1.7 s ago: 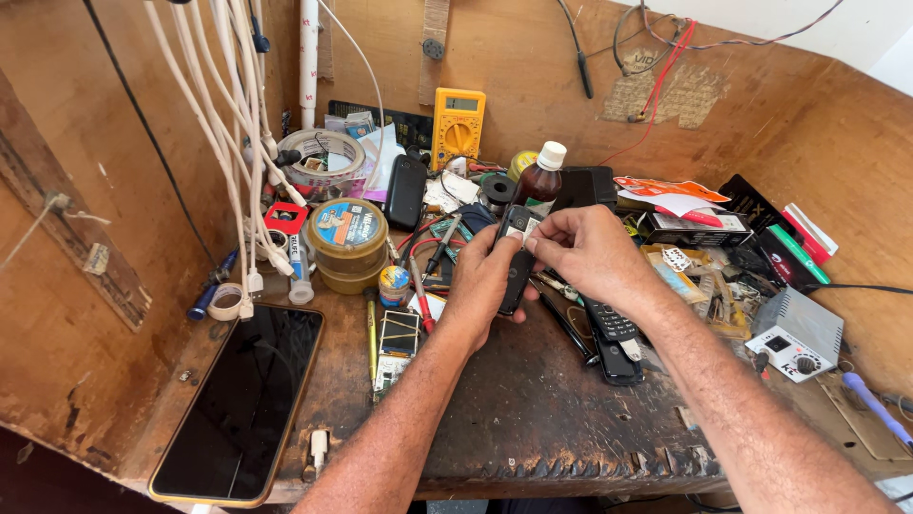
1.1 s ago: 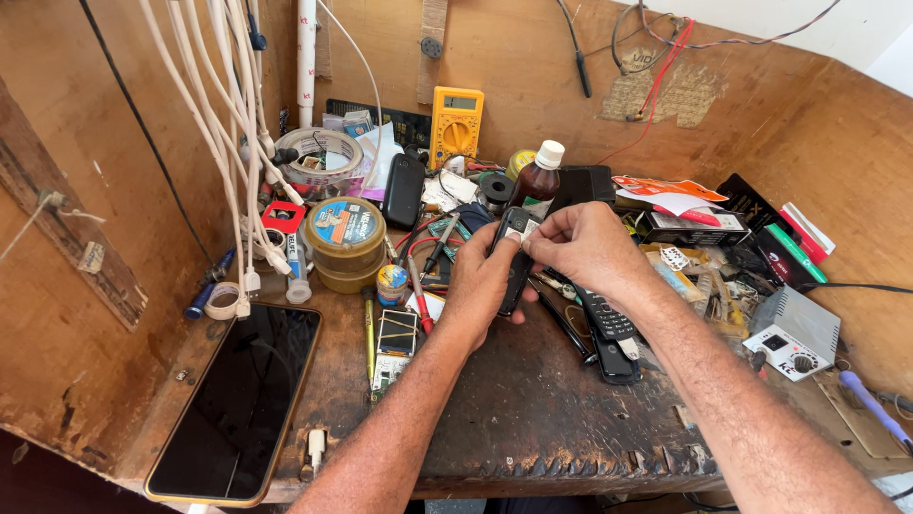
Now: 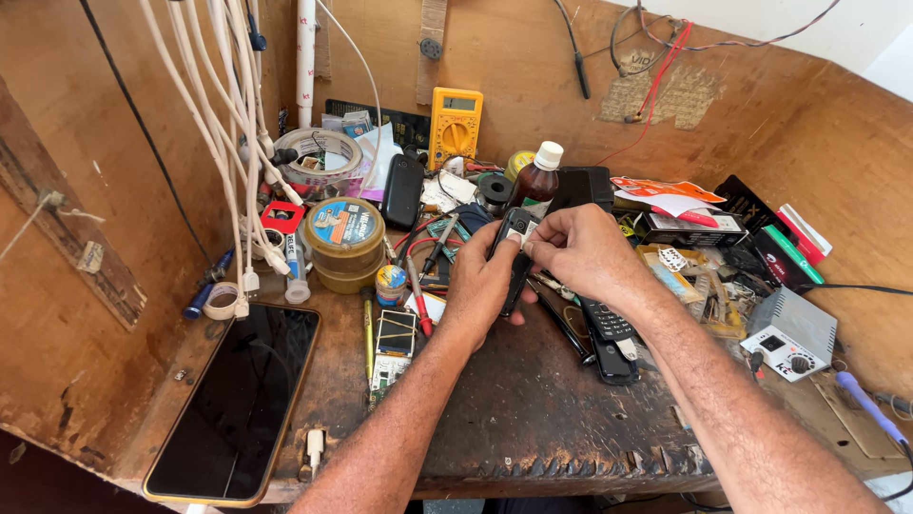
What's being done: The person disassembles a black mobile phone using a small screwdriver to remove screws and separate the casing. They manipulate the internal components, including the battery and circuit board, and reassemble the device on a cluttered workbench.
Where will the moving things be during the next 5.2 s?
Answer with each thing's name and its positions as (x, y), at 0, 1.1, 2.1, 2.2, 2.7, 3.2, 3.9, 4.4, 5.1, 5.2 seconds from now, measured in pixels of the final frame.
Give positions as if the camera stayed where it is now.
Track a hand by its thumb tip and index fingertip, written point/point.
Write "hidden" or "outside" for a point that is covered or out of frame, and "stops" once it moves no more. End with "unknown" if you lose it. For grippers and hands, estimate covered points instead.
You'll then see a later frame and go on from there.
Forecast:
black phone back cover: hidden hidden hidden hidden (628, 290) (628, 290) (625, 261) (599, 229) (518, 240) (513, 246)
left hand: (516, 235)/(526, 227) (508, 223)/(525, 226) (499, 222)/(521, 228) (496, 221)/(522, 229) (484, 219)/(510, 229) (510, 232)/(515, 232) (517, 237)/(522, 237) (491, 222)/(524, 218) (513, 229)/(519, 205) (515, 238)/(515, 209)
right hand: (528, 247)/(536, 251) (539, 230)/(542, 229) (539, 230)/(527, 241) (540, 230)/(528, 243) (512, 239)/(515, 254) (614, 247)/(620, 244) (627, 287)/(636, 278) (627, 226)/(628, 204) (518, 254)/(538, 242) (538, 245)/(546, 235)

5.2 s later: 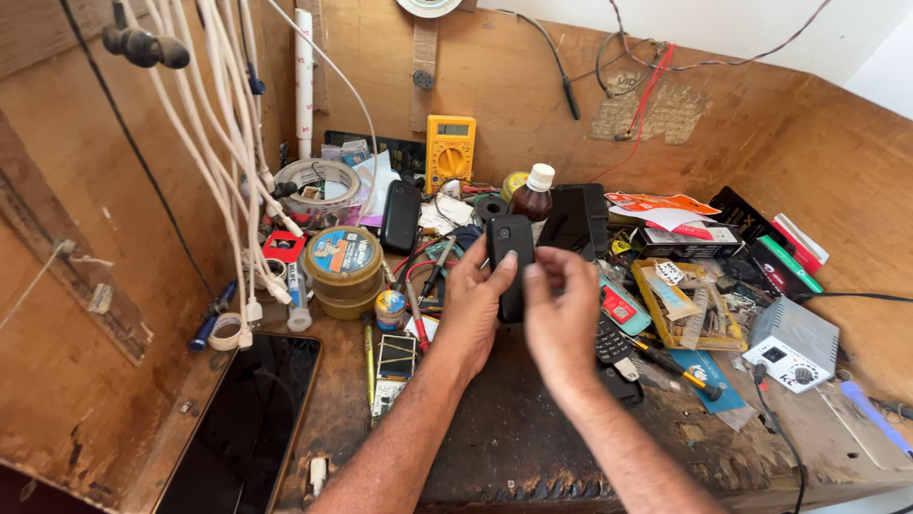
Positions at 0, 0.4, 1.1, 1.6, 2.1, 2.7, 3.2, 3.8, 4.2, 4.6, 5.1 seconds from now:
black keypad mobile phone: (511, 270) (532, 280) (532, 273) (504, 260) (493, 253) (474, 254) (471, 261) (483, 248) (476, 247) stops
black phone back cover: (511, 266) (533, 277) (533, 272) (504, 259) (493, 251) (471, 252) hidden hidden hidden hidden hidden
left hand: (513, 257)/(512, 229) (537, 274)/(526, 248) (533, 268)/(526, 227) (498, 247)/(502, 236) (482, 245)/(487, 237) (473, 236)/(465, 214) (470, 240)/(465, 234) (496, 269)/(457, 207) (490, 270)/(454, 204) stops
right hand: (536, 263)/(544, 253) (556, 227)/(547, 235) (560, 241)/(551, 235) (521, 278)/(526, 277) (505, 287)/(514, 278) (493, 307)/(501, 291) (518, 286)/(519, 276) (522, 289)/(524, 281) stops

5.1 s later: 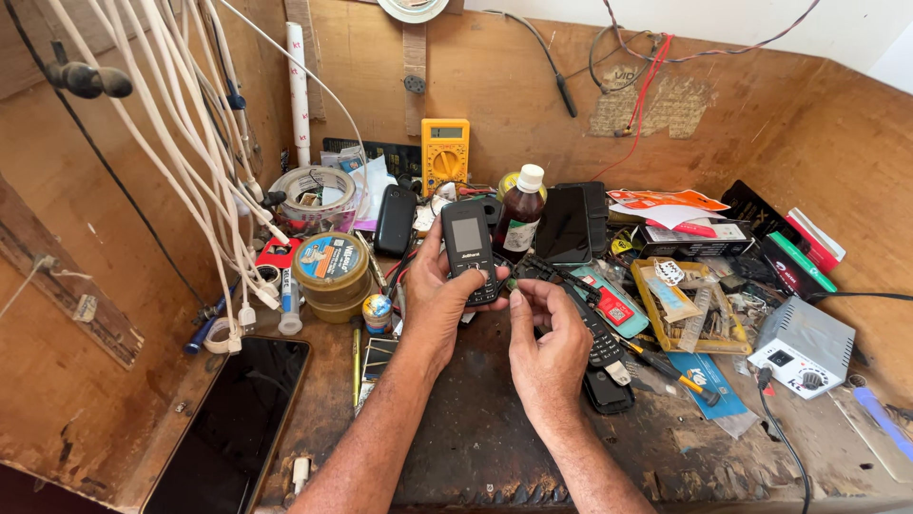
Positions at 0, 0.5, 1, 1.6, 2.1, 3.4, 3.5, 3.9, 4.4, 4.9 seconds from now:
right hand: (517, 295)/(522, 286) (515, 295)/(518, 287) (515, 293)/(518, 286) (512, 295)/(514, 288) (512, 295)/(514, 290) (496, 251)/(497, 232) (493, 256)/(491, 235) (496, 257)/(492, 233) (503, 262)/(493, 240) (509, 259)/(502, 241)

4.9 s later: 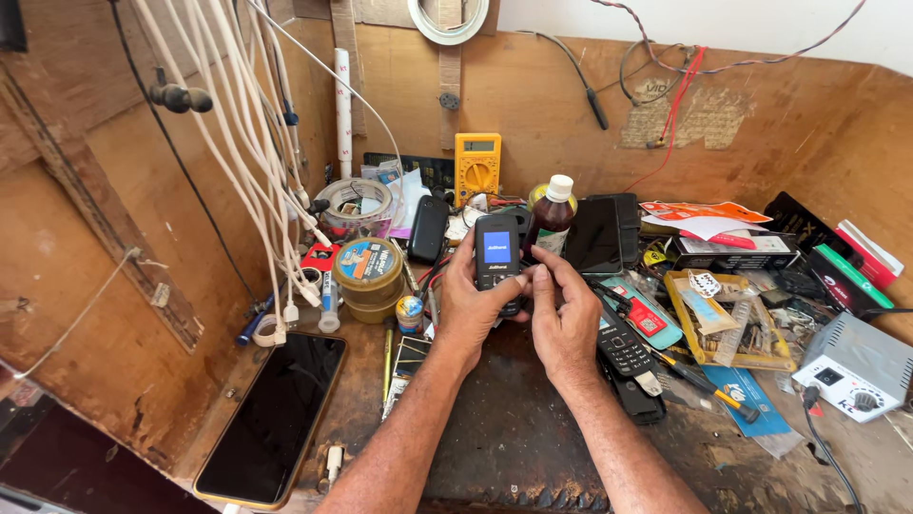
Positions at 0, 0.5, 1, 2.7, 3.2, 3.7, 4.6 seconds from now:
black keypad mobile phone: (498, 263) (493, 260) (480, 251) hidden outside hidden hidden
left hand: (521, 279)/(495, 223) (524, 262)/(496, 245) (515, 262)/(462, 239) unknown
right hand: (539, 269)/(532, 251) (533, 267)/(533, 250) (544, 262)/(542, 248) outside outside outside (586, 262)/(581, 247)

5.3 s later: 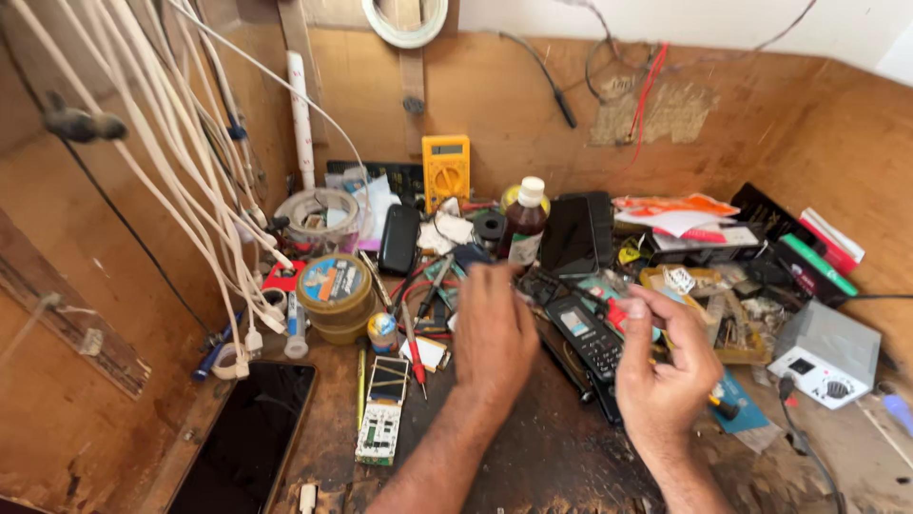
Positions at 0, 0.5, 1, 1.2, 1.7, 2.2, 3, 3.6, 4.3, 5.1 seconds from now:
opened phone with exposed screen and white keypad board: (481, 297) (491, 286) (491, 278) (497, 281) (492, 284) (487, 281) (484, 282) (492, 280) (496, 279) (509, 269)
left hand: (521, 294)/(513, 269) (504, 310)/(472, 255) (524, 288)/(485, 248) (531, 300)/(488, 258) (521, 306)/(484, 259) (519, 302)/(475, 259) (517, 304)/(470, 261) (518, 300)/(478, 256) (513, 289)/(502, 265) (509, 279)/(507, 255)
right hand: (638, 303)/(638, 290) (604, 315)/(604, 304) (598, 309)/(599, 300) (569, 290)/(567, 279) (533, 273)/(525, 260) (530, 267)/(523, 253) (523, 269)/(515, 257) (533, 255)/(526, 254) (531, 289)/(529, 279) (544, 280)/(539, 275)

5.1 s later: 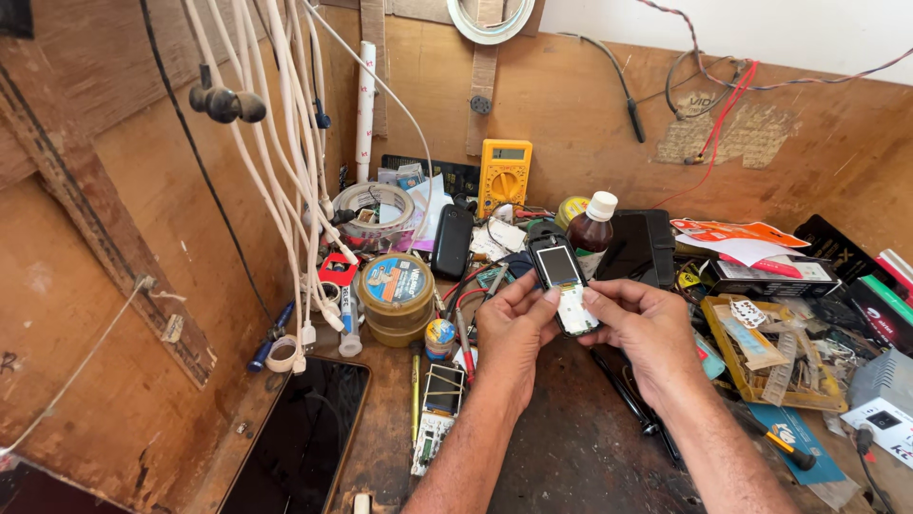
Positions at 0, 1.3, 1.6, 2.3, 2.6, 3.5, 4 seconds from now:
left hand: (556, 292)/(552, 266) (573, 310)/(561, 257) (574, 303)/(562, 254) (549, 292)/(533, 278) (562, 297)/(552, 280) (547, 294)/(551, 274) (545, 288)/(550, 262)
right hand: (591, 296)/(584, 290) (572, 212)/(591, 181) (582, 190)/(601, 161) (588, 293)/(590, 294) (574, 305)/(574, 308) (595, 309)/(586, 308) (593, 319)/(591, 308)

